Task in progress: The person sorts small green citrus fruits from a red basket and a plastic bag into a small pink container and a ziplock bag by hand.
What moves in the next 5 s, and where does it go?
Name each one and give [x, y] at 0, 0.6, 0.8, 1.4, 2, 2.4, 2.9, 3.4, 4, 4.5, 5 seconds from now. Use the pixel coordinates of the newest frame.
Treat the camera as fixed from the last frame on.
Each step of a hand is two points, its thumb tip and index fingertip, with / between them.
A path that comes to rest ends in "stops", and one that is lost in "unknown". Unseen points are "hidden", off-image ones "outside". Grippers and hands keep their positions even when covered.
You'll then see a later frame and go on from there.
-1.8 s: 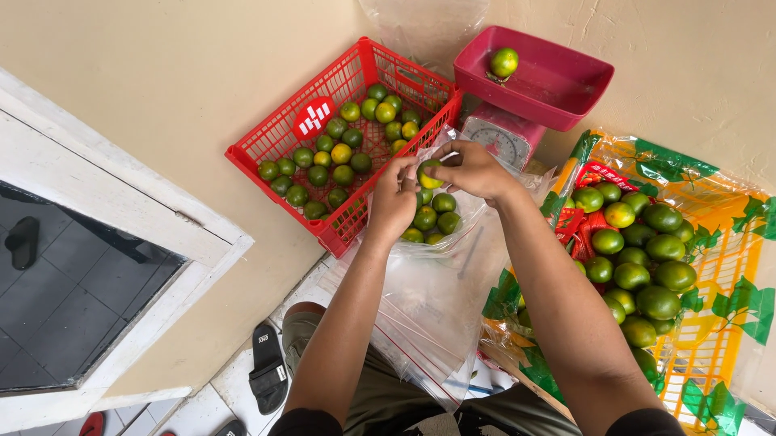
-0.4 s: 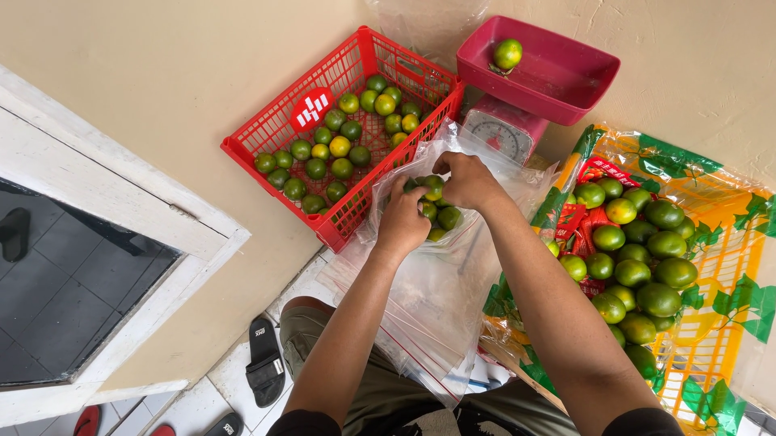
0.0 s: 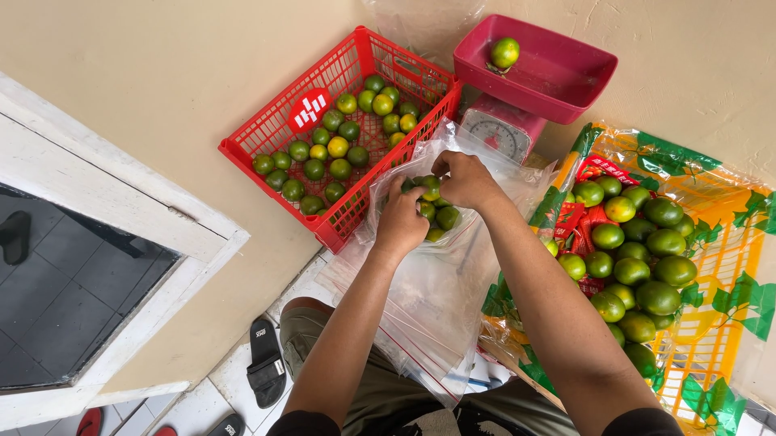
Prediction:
yellow-green citrus fruit: [504, 52] [504, 52] [504, 52] [494, 68] [506, 46] [467, 87] [440, 109] [434, 115] [429, 125] [419, 171] [419, 191]
left hand: [418, 207]/[429, 191] [422, 201]/[433, 183] [426, 187]/[439, 167] [475, 102]/[477, 80] [481, 93]/[471, 70] [459, 83]/[453, 68] [424, 101]/[436, 81] [425, 116]/[426, 92] [419, 123]/[420, 100] [411, 166]/[408, 154] [399, 221]/[410, 212]
right hand: [444, 180]/[434, 176] [441, 164]/[435, 160] [450, 141]/[443, 135] [495, 80]/[491, 52] [489, 49]/[501, 35] [462, 74]/[474, 76] [438, 101]/[440, 84] [439, 107]/[441, 95] [428, 120]/[435, 104] [416, 173]/[420, 158] [413, 198]/[408, 191]

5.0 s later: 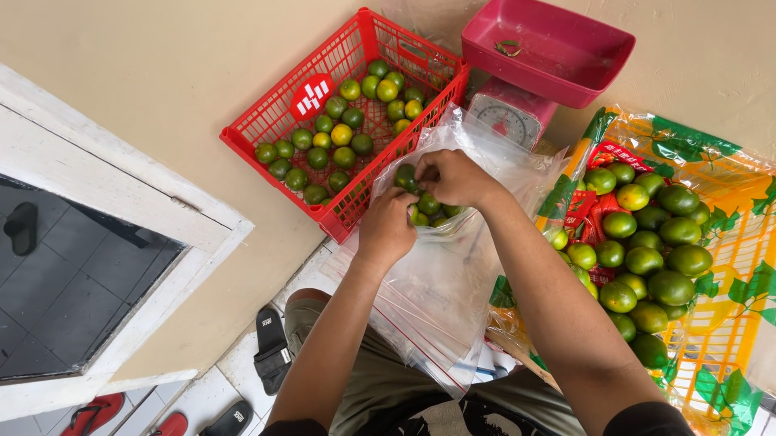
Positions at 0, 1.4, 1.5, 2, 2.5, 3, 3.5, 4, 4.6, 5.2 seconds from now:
yellow-green citrus fruit: [428, 203] [428, 203] [428, 203] [409, 202] hidden hidden hidden hidden hidden hidden
clear ziplock bag of citrus: [427, 200] [419, 189] [417, 188] [410, 187] [410, 188] [412, 206] [409, 223] [417, 226] [402, 212] [387, 215]
left hand: [407, 211]/[418, 202] [391, 224]/[363, 202] [396, 229]/[363, 205] [377, 214]/[368, 196] [377, 181]/[371, 175] [336, 193]/[337, 176] [364, 215]/[371, 204] [357, 211]/[363, 199] [320, 208]/[327, 191] [290, 190]/[290, 188]
right hand: [422, 188]/[416, 181] [466, 165]/[478, 134] [465, 184]/[490, 151] [464, 180]/[467, 173] [465, 157]/[469, 133] [509, 146]/[509, 124] [491, 171]/[479, 163] [523, 157]/[525, 150] [506, 146]/[507, 123] [528, 137]/[517, 136]

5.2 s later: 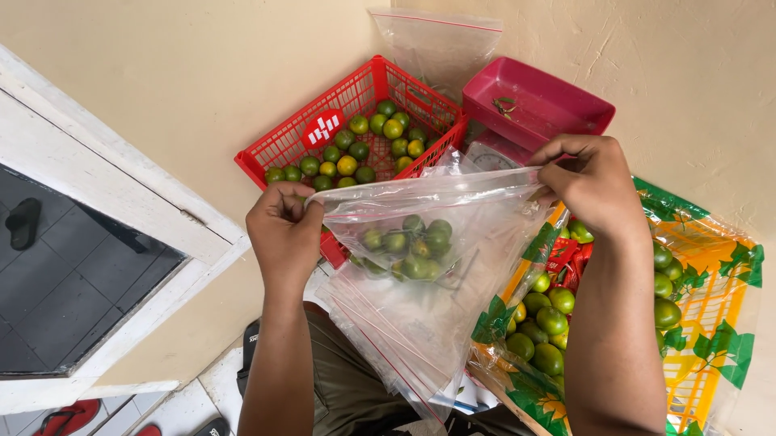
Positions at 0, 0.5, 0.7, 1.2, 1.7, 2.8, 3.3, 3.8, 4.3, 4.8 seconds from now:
clear ziplock bag of citrus: [420, 226] [423, 221] [419, 226] [418, 221] [427, 216] [430, 219] [425, 219] [422, 239] [412, 238] [407, 240]
left hand: [313, 201]/[314, 198] [321, 195]/[314, 202] [305, 189]/[293, 209] [336, 205]/[311, 158] [311, 185]/[308, 217] [314, 219]/[308, 230] [319, 197]/[323, 202] [375, 204]/[372, 205] [357, 206]/[355, 214] [353, 204]/[352, 211]
right hand: [539, 171]/[529, 168] [508, 184]/[521, 142] [521, 160]/[535, 161] [525, 164]/[533, 164] [553, 129]/[557, 142] [538, 137]/[544, 145] [546, 139]/[552, 147] [393, 209]/[394, 180] [380, 211]/[381, 208] [376, 209]/[383, 206]

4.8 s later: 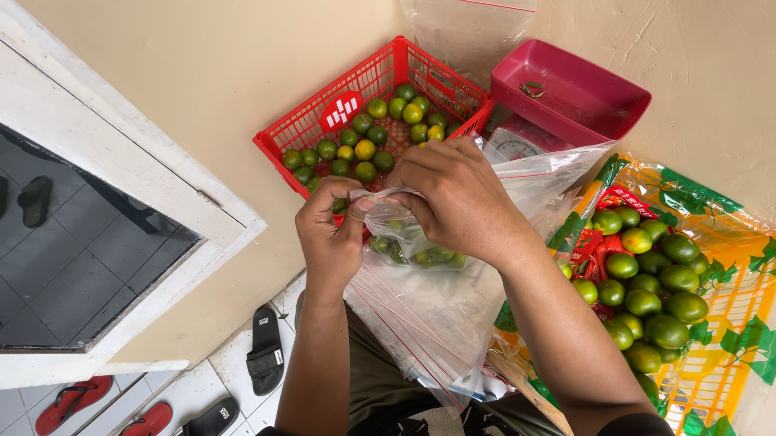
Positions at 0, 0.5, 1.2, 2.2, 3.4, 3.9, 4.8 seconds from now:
clear ziplock bag of citrus: [422, 230] [424, 231] [425, 231] [416, 234] [431, 233] [434, 235] [443, 230]
left hand: [367, 192]/[366, 199] [368, 204]/[364, 210] [379, 210]/[373, 214] [376, 213]/[382, 211] [409, 218]/[408, 209] [419, 217]/[416, 206] [423, 205]/[426, 205]
right hand: [391, 197]/[398, 195] [393, 207]/[398, 201] [406, 213]/[414, 207] [405, 217]/[416, 210] [419, 213]/[432, 212] [435, 209]/[443, 210] [464, 207]/[456, 186]

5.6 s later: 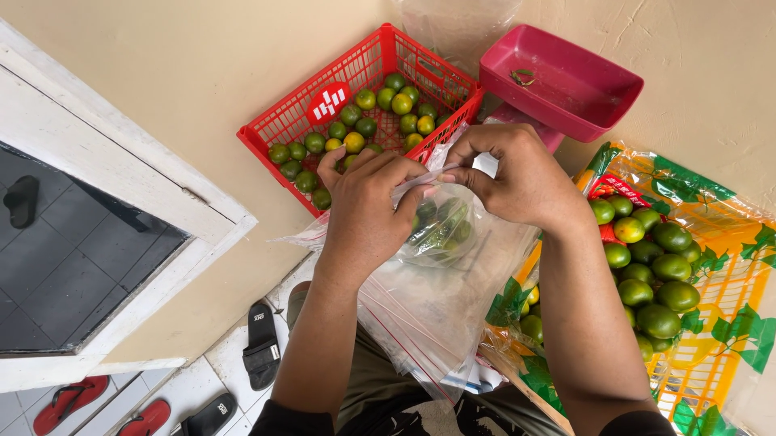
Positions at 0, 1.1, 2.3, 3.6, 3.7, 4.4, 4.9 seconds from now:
clear ziplock bag of citrus: [434, 219] [433, 224] [427, 223] [421, 228] [418, 228] [435, 217] [439, 200]
left hand: [427, 188]/[426, 180] [422, 189]/[420, 190] [401, 198]/[411, 205] [373, 201]/[378, 207] [371, 198]/[373, 209] [406, 242]/[332, 187] [423, 225]/[395, 185]
right hand: [442, 175]/[445, 169] [432, 189]/[437, 185] [455, 195]/[436, 195] [434, 190]/[426, 196] [434, 188]/[426, 193] [483, 276]/[506, 274] [462, 236]/[470, 180]

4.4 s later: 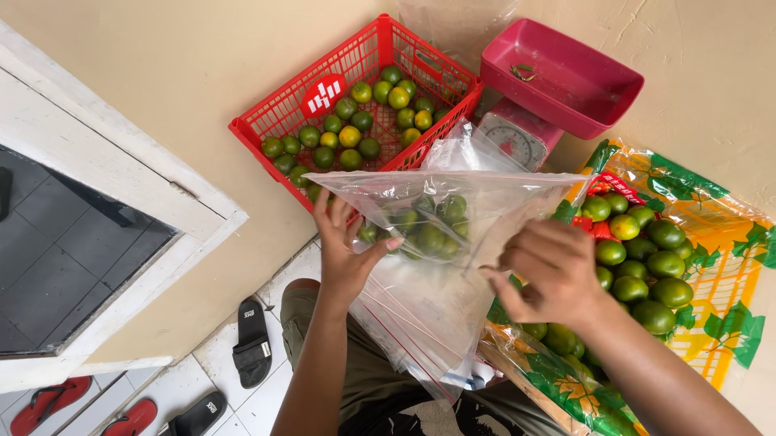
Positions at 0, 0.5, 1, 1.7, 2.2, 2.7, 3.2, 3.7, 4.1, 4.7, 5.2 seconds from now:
clear ziplock bag of citrus: [430, 216] [434, 198] [432, 188] [429, 191] [451, 174] [693, 160] [730, 178] [716, 184] [713, 178] [698, 177] [706, 180]
left hand: [401, 242]/[325, 185] [418, 224]/[389, 183] [403, 200]/[407, 215] [406, 213]/[406, 211] [420, 187]/[421, 187] [648, 162]/[625, 188] [703, 177]/[676, 191] [678, 193]/[632, 139] [657, 198]/[634, 132] [649, 228]/[666, 153] [655, 230]/[662, 170]
right hand: [481, 277]/[503, 275] [457, 235]/[465, 178] [452, 196]/[460, 206] [442, 225]/[441, 214] [460, 214]/[473, 196] [675, 200]/[705, 168] [708, 201]/[727, 217] [689, 190]/outside [716, 192]/outside [684, 206]/[732, 156] [718, 197]/[719, 181]

